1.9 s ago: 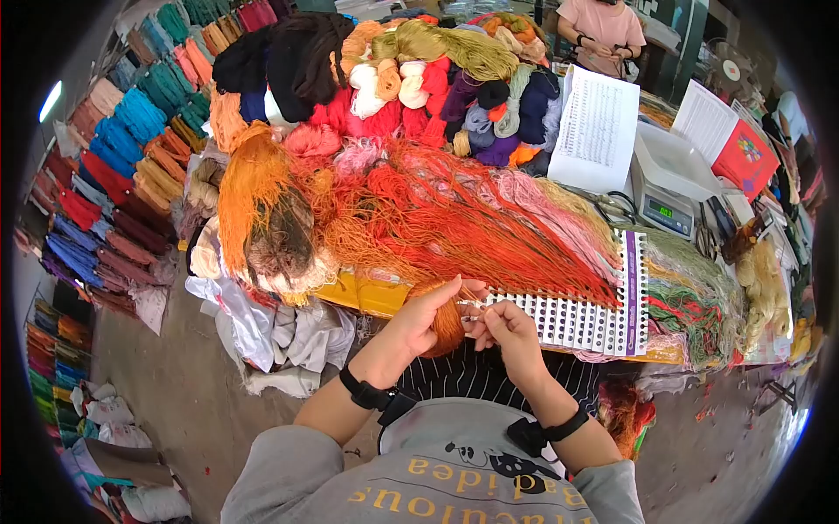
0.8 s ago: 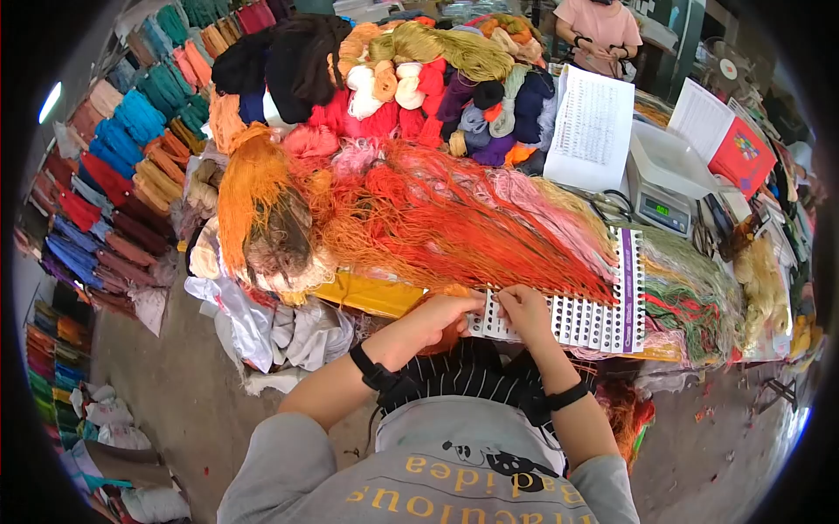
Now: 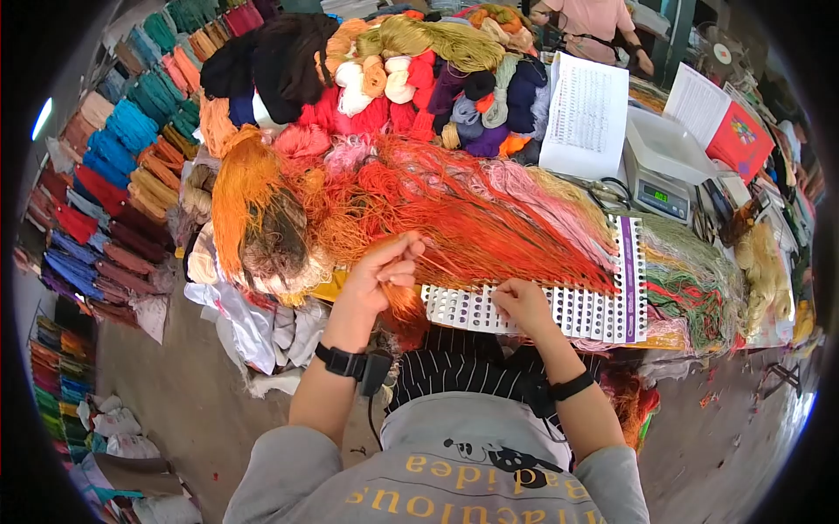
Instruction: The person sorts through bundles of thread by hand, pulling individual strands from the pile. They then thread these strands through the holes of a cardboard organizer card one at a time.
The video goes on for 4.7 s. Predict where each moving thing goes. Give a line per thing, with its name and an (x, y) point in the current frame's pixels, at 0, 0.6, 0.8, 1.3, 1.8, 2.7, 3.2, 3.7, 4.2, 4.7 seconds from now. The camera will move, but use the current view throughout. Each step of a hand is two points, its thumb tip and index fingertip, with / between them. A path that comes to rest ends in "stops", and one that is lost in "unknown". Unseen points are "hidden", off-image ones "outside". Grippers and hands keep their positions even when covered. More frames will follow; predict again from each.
orange thread bundle: (402, 304) (348, 283) (346, 283) (449, 316) (438, 318) (455, 329) (444, 301) (412, 311) (411, 305) (407, 305)
orange thread strand: hidden hidden hidden hidden (477, 298) (495, 292) (497, 286) (464, 276) (465, 283) (466, 301)
left hand: (415, 244)/(429, 244) (332, 216)/(338, 221) (345, 229)/(351, 233) (456, 270)/(487, 280) (444, 264)/(471, 275) (484, 289)/(493, 297) (494, 291)/(495, 298) (424, 256)/(436, 257) (428, 253)/(434, 270) (415, 254)/(423, 274)
right hand: (497, 296)/(497, 300) (498, 292)/(497, 302) (500, 292)/(497, 300) (479, 307)/(473, 313) (499, 307)/(495, 314) (509, 293)/(507, 295) (509, 290)/(508, 295) (504, 296)/(507, 301) (507, 292)/(506, 302) (495, 303)/(505, 297)

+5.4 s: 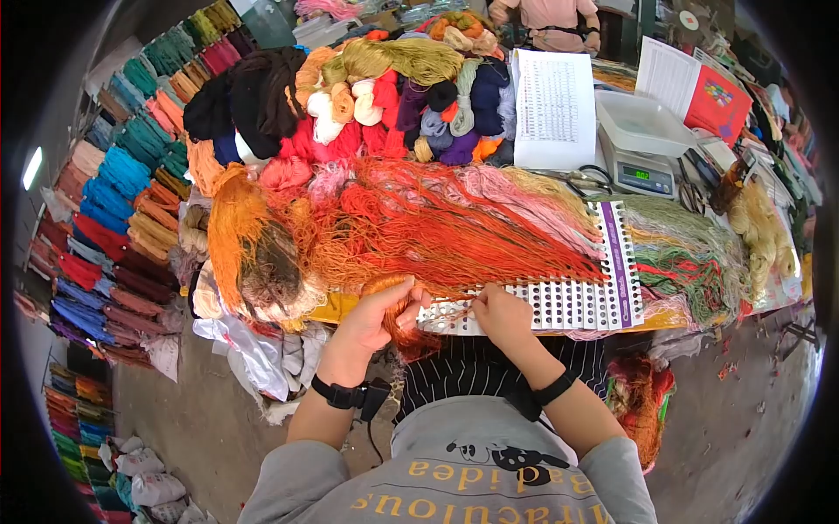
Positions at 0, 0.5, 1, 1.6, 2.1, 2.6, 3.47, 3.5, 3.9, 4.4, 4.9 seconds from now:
orange thread bundle: (400, 324) (405, 326) (432, 336) (429, 333) (434, 334) (431, 330) (389, 321) (385, 320) (346, 320) (327, 316) (360, 308)
orange thread strand: (448, 307) (468, 301) (491, 337) (466, 321) (471, 336) (482, 330) (468, 296) (465, 296) (438, 291) (429, 293) (464, 292)
left hand: (405, 278)/(414, 295) (410, 275)/(419, 288) (454, 303)/(461, 321) (449, 299)/(456, 314) (464, 304)/(474, 319) (458, 300)/(464, 309) (379, 271)/(387, 278) (372, 270)/(381, 278) (328, 268)/(337, 273) (322, 276)/(325, 261) (373, 272)/(376, 230)
right hand: (478, 303)/(488, 302) (513, 294)/(519, 293) (528, 338)/(535, 326) (474, 328)/(481, 321) (475, 365)/(474, 365) (503, 359)/(497, 361) (543, 298)/(542, 305) (541, 299)/(540, 305) (537, 305)/(540, 311) (539, 304)/(541, 309) (544, 295)/(546, 298)

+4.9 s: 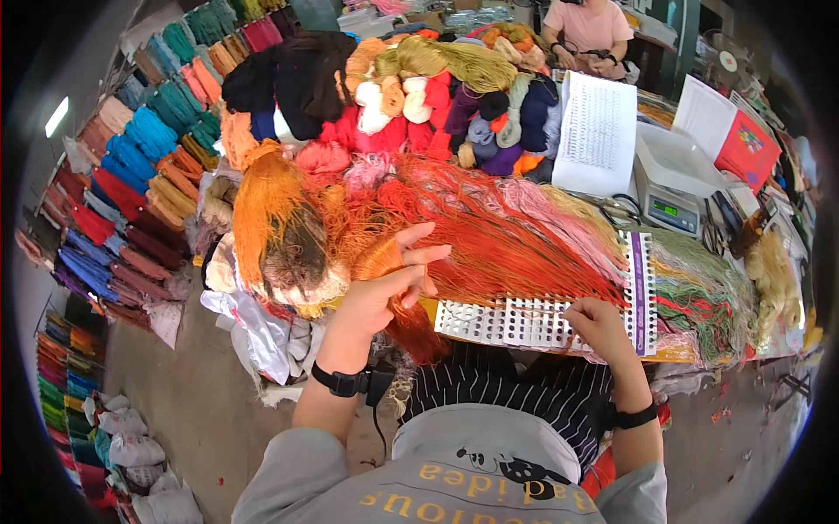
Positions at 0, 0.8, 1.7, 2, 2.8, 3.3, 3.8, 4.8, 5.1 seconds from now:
orange thread bundle: (400, 304) (479, 309) (433, 319) (438, 323) (444, 329) (387, 304) (334, 265) (473, 331) (475, 335)
orange thread strand: (501, 301) (572, 300) (478, 302) (482, 303) (490, 302) (446, 286) (413, 253) hidden hidden
left hand: (420, 270)/(426, 228) (523, 323)/(533, 281) (451, 289)/(458, 281) (456, 293)/(465, 286) (463, 302)/(472, 298) (384, 260)/(393, 251) (320, 197)/(328, 190) (483, 287)/(515, 295) (488, 293)/(518, 301)
right hand: (571, 314)/(572, 318) (623, 286)/(618, 288) (502, 328)/(512, 299) (497, 327)/(506, 298) (489, 320)/(508, 298) (499, 327)/(511, 290) (500, 328)/(514, 287) (503, 321)/(500, 322) (506, 323)/(502, 326)

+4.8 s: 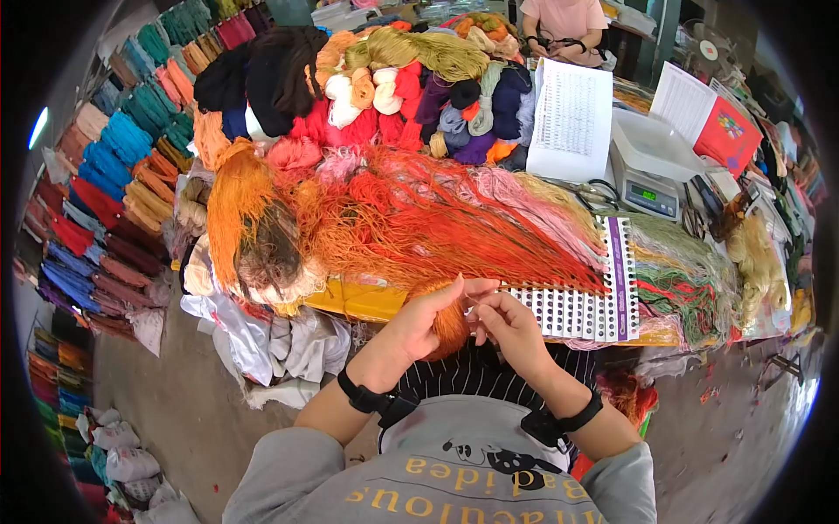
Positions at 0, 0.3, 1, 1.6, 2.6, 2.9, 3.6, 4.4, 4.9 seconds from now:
orange thread bundle: (448, 322) (451, 327) (357, 312) (457, 333) (421, 319) (455, 317) (350, 284) (461, 330) (454, 327)
left hand: (456, 277)/(490, 284) (462, 283)/(494, 290) (330, 255)/(348, 262) (485, 297)/(495, 302) (445, 276)/(454, 281) (492, 300)/(496, 303) (358, 224)/(372, 228) (476, 290)/(504, 299) (461, 279)/(486, 293)
right hand: (479, 311)/(476, 312) (482, 313)/(478, 316) (739, 335)/(733, 328) (514, 296)/(511, 298) (507, 300)/(509, 304) (509, 300)/(508, 304) (511, 298)/(507, 305) (486, 316)/(481, 316) (511, 318)/(506, 324)

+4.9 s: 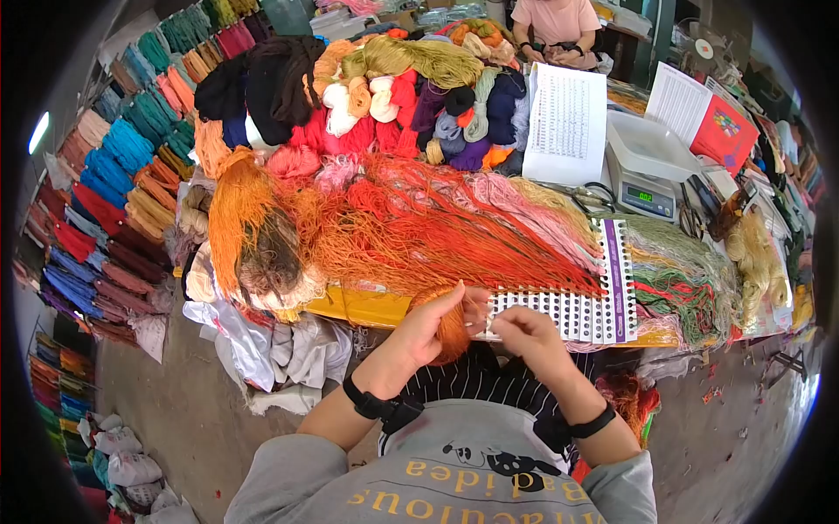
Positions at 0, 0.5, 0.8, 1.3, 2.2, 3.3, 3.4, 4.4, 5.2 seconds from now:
orange thread bundle: (450, 330) (375, 316) (461, 339) (451, 312) (451, 319) (462, 327) (460, 326) (457, 324) (452, 321)
left hand: (455, 283)/(481, 296) (355, 261)/(381, 251) (489, 300)/(500, 304) (504, 308)/(503, 310) (489, 311)/(497, 303) (476, 284)/(506, 294) (473, 281)/(503, 290) (463, 275)/(492, 283) (462, 279)/(487, 299)
right hand: (505, 320)/(501, 327) (736, 337)/(741, 329) (536, 303)/(537, 296) (515, 297)/(514, 303) (514, 302)/(513, 307) (493, 313)/(489, 318) (498, 312)/(493, 318) (510, 318)/(503, 329) (522, 332)/(520, 336)

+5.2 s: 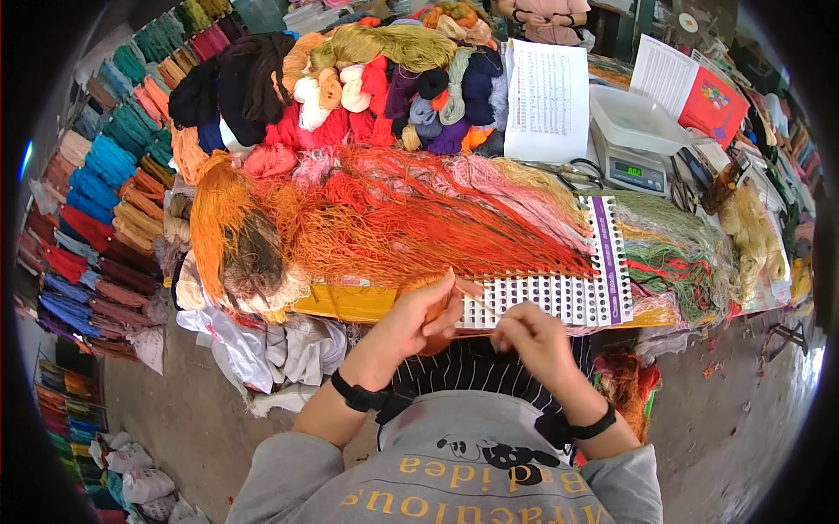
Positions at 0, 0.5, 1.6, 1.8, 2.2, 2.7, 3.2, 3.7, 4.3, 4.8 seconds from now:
orange thread bundle: (434, 314) (343, 308) (449, 302) (420, 312) (451, 311) (362, 291) (462, 322) (466, 325) (440, 325) (420, 310)
left hand: (442, 270)/(469, 290) (313, 248)/(344, 231) (484, 278)/(486, 283) (444, 257)/(457, 258) (486, 286)/(489, 294) (357, 235)/(383, 240) (470, 271)/(504, 279) (475, 274)/(506, 283) (445, 269)/(471, 298) (420, 260)/(445, 246)
right hand: (508, 322)/(507, 325) (731, 335)/(734, 323) (511, 286)/(514, 291) (510, 289)/(513, 293) (513, 287)/(512, 293) (519, 283)/(511, 291) (505, 307)/(499, 316) (502, 315)/(497, 322) (583, 304)/(582, 301) (684, 298)/(686, 285)

